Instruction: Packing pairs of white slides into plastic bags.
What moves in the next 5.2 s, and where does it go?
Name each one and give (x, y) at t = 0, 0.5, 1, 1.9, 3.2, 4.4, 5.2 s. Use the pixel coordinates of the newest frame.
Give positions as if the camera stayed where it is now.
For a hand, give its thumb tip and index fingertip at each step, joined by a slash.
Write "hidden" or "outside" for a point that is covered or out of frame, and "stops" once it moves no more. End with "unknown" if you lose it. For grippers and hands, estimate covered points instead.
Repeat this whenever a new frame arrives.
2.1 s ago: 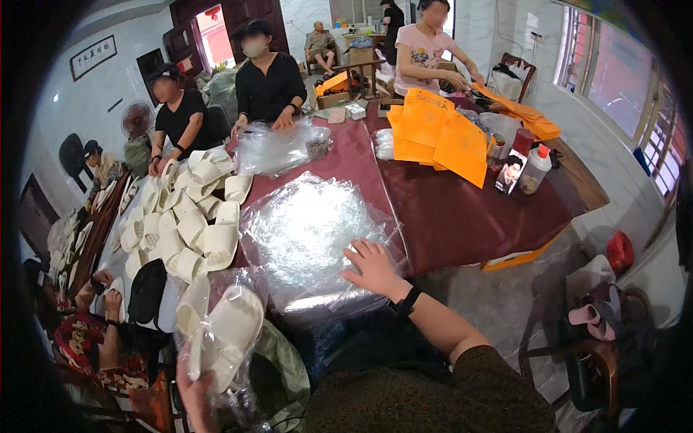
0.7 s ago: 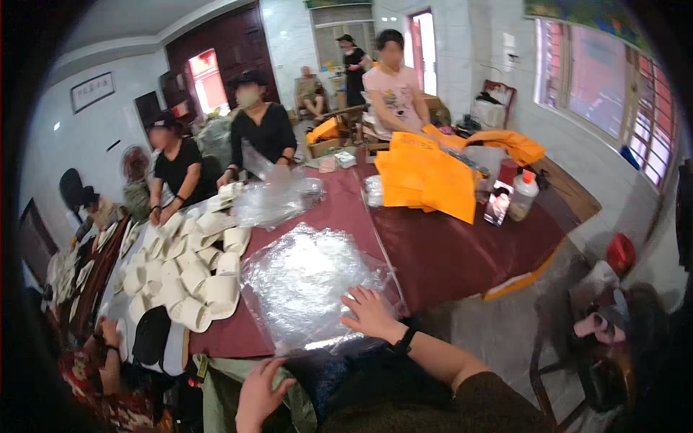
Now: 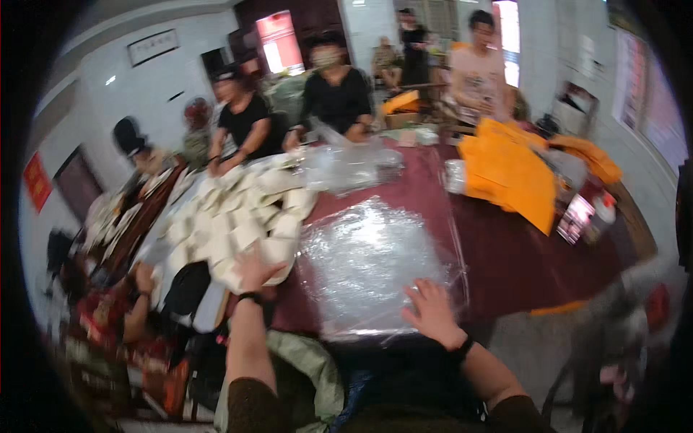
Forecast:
pair of white slides: (277, 249) (277, 249) (293, 263) (308, 205) (430, 209) (475, 191) (389, 244)
left hand: (275, 269)/(242, 248) (242, 274)/(225, 259) (254, 288)/(239, 264) (255, 298)/(244, 261) (359, 310)/(366, 279) (354, 306)/(362, 275) (374, 300)/(378, 270)
right hand: (397, 314)/(402, 290) (378, 315)/(383, 290) (430, 272)/(430, 258) (552, 213)/(553, 218) (537, 219)/(538, 222) (585, 246)/(594, 242) (509, 231)/(507, 224)

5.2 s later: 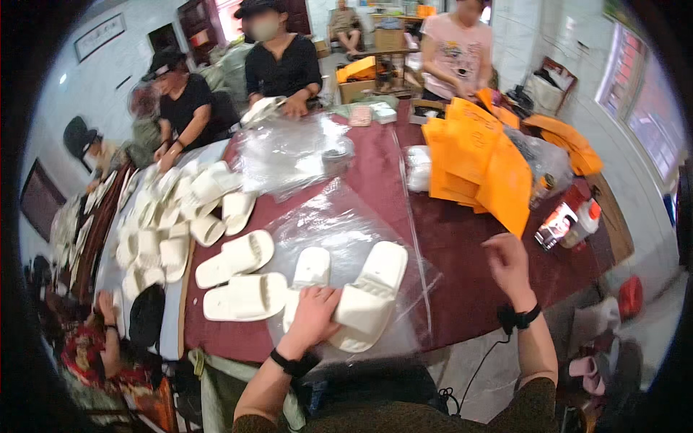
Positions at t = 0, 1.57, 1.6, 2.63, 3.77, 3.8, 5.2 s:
pair of white slides: (344, 296) (382, 271) (384, 270) (449, 314) (389, 342) (389, 343) (331, 281)
left hand: (337, 322)/(338, 291) (359, 353)/(353, 324) (357, 353)/(351, 324) (348, 327)/(341, 316) (334, 323)/(335, 315) (338, 327)/(341, 319) (314, 334)/(284, 311)
right hand: (492, 251)/(489, 245) (388, 271)/(399, 267) (391, 268)/(402, 266) (470, 320)/(468, 313) (399, 352)/(401, 342) (396, 352)/(401, 344) (384, 309)/(396, 289)

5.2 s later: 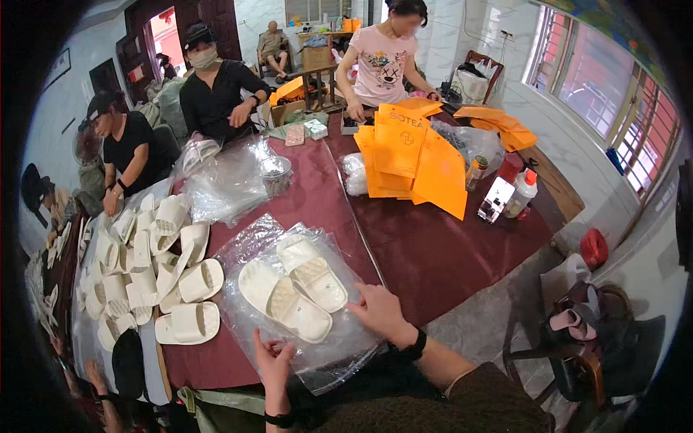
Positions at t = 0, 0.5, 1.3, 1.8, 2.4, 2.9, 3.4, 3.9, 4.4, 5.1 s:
pair of white slides: (295, 289) (294, 297) (269, 292) (213, 418) (270, 432) hidden hidden hidden hidden hidden
clear plastic bag: (298, 298) (296, 306) (273, 309) (216, 428) outside hidden hidden hidden hidden hidden
pair of white slides: (193, 303) (193, 303) (193, 303) (193, 303) (193, 303) (193, 303) (208, 297) (216, 334) (289, 269) (190, 302)
left hand: (291, 344)/(257, 328) (279, 347)/(275, 328) (271, 365)/(283, 349) outside outside/(255, 426) (189, 302)/(172, 295) (195, 303)/(197, 296) (180, 347)/(186, 321) (263, 292)/(268, 271) (175, 364)/(170, 316)
right hand: (349, 305)/(356, 284) (339, 300)/(339, 293) (305, 384)/(292, 373) (323, 331)/(314, 310) (322, 337)/(315, 314) (315, 340)/(308, 318) (312, 341)/(307, 317) (313, 341)/(308, 318) (319, 335)/(310, 315) (316, 335)/(290, 322)

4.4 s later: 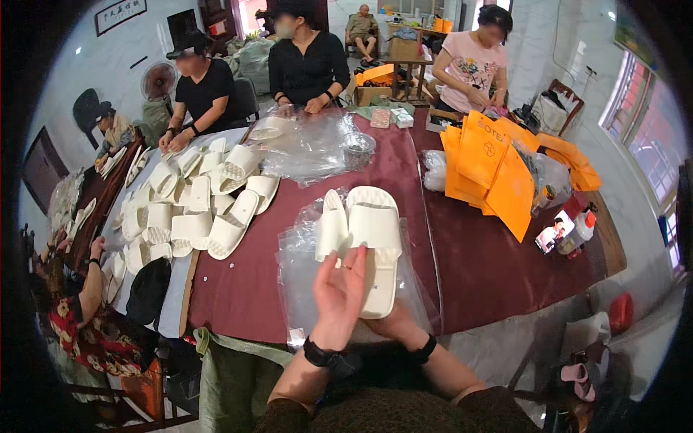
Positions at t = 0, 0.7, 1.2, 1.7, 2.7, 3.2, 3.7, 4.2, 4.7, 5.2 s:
pair of white slides: (361, 240) (266, 242) (354, 252) (354, 254) (408, 238) (463, 305) (422, 318) (405, 329) (404, 321) (392, 308)
clear plastic bag: (352, 276) (352, 276) (352, 276) (352, 276) (352, 276) (350, 265) (341, 259) (339, 257) (345, 257) (353, 248)
left hand: (333, 254)/(342, 237) (224, 300)/(234, 251) (356, 253)/(353, 243) (361, 320)/(354, 289) (357, 333)/(346, 299) (353, 307)/(351, 300) (357, 319)/(352, 303) (349, 305)/(346, 299) (344, 294)/(345, 290) (367, 314)/(374, 304)
right hand: (362, 313)/(360, 292) (359, 313)/(339, 293) (407, 297)/(410, 285) (358, 272)/(376, 255) (422, 241)/(424, 251) (477, 310)/(467, 305) (443, 327)/(439, 319) (427, 342)/(423, 330) (414, 341)/(418, 330) (396, 324)/(406, 324)

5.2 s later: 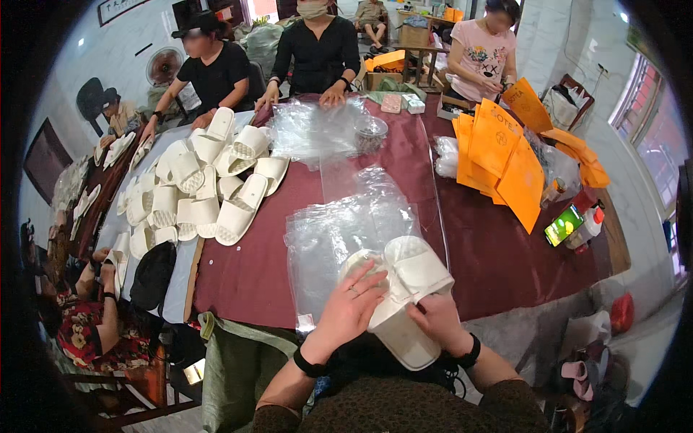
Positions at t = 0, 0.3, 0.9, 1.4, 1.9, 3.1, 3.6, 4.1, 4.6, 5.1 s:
pair of white slides: (401, 294) (397, 296) (386, 284) (355, 248) (348, 258) (220, 360) hidden hidden hidden hidden
clear plastic bag: (363, 233) (357, 236) (372, 263) (359, 264) (354, 269) (216, 372) hidden hidden hidden hidden
left hand: (376, 300)/(384, 290) (359, 287)/(362, 277) (392, 313)/(398, 306) (360, 325)/(365, 315) (331, 314)/(305, 291) (205, 412)/(200, 394) (254, 374)/(249, 366) (308, 358)/(307, 346) (260, 249)/(226, 231) (248, 206)/(211, 201)
right hand: (404, 311)/(414, 311) (404, 306)/(418, 310) (396, 298)/(407, 297) (367, 266)/(375, 256) (454, 318)/(442, 305) (374, 313)/(372, 289) (368, 315)/(367, 293) (367, 314)/(366, 291) (371, 312)/(369, 292) (372, 309)/(372, 290)

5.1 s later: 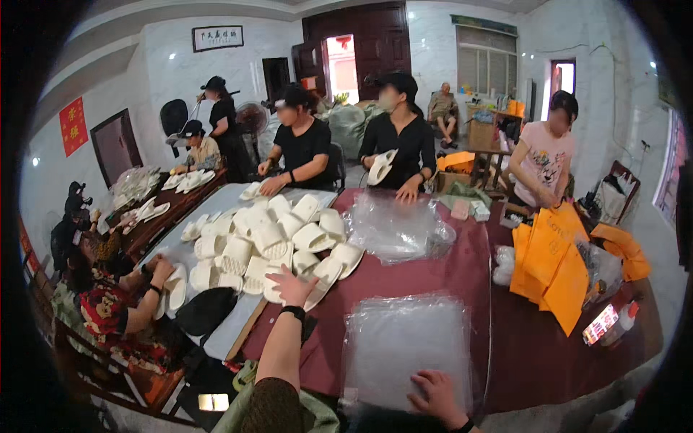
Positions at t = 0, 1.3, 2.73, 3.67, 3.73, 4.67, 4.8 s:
pair of white slides: (298, 279) (417, 342) (419, 337) (477, 372) (482, 374) (447, 393) (445, 393)
left hand: (314, 282)/(279, 266) (407, 335)/(418, 320) (390, 376)/(380, 339) (400, 393)/(399, 364) (398, 405)/(401, 379) (402, 368)/(409, 359) (416, 396)/(420, 364)
right hand: (410, 394)/(415, 378) (436, 380)/(435, 371) (411, 332)/(421, 329) (489, 373)/(487, 366) (495, 376)/(492, 369) (444, 408)/(452, 403) (440, 404)/(450, 403)

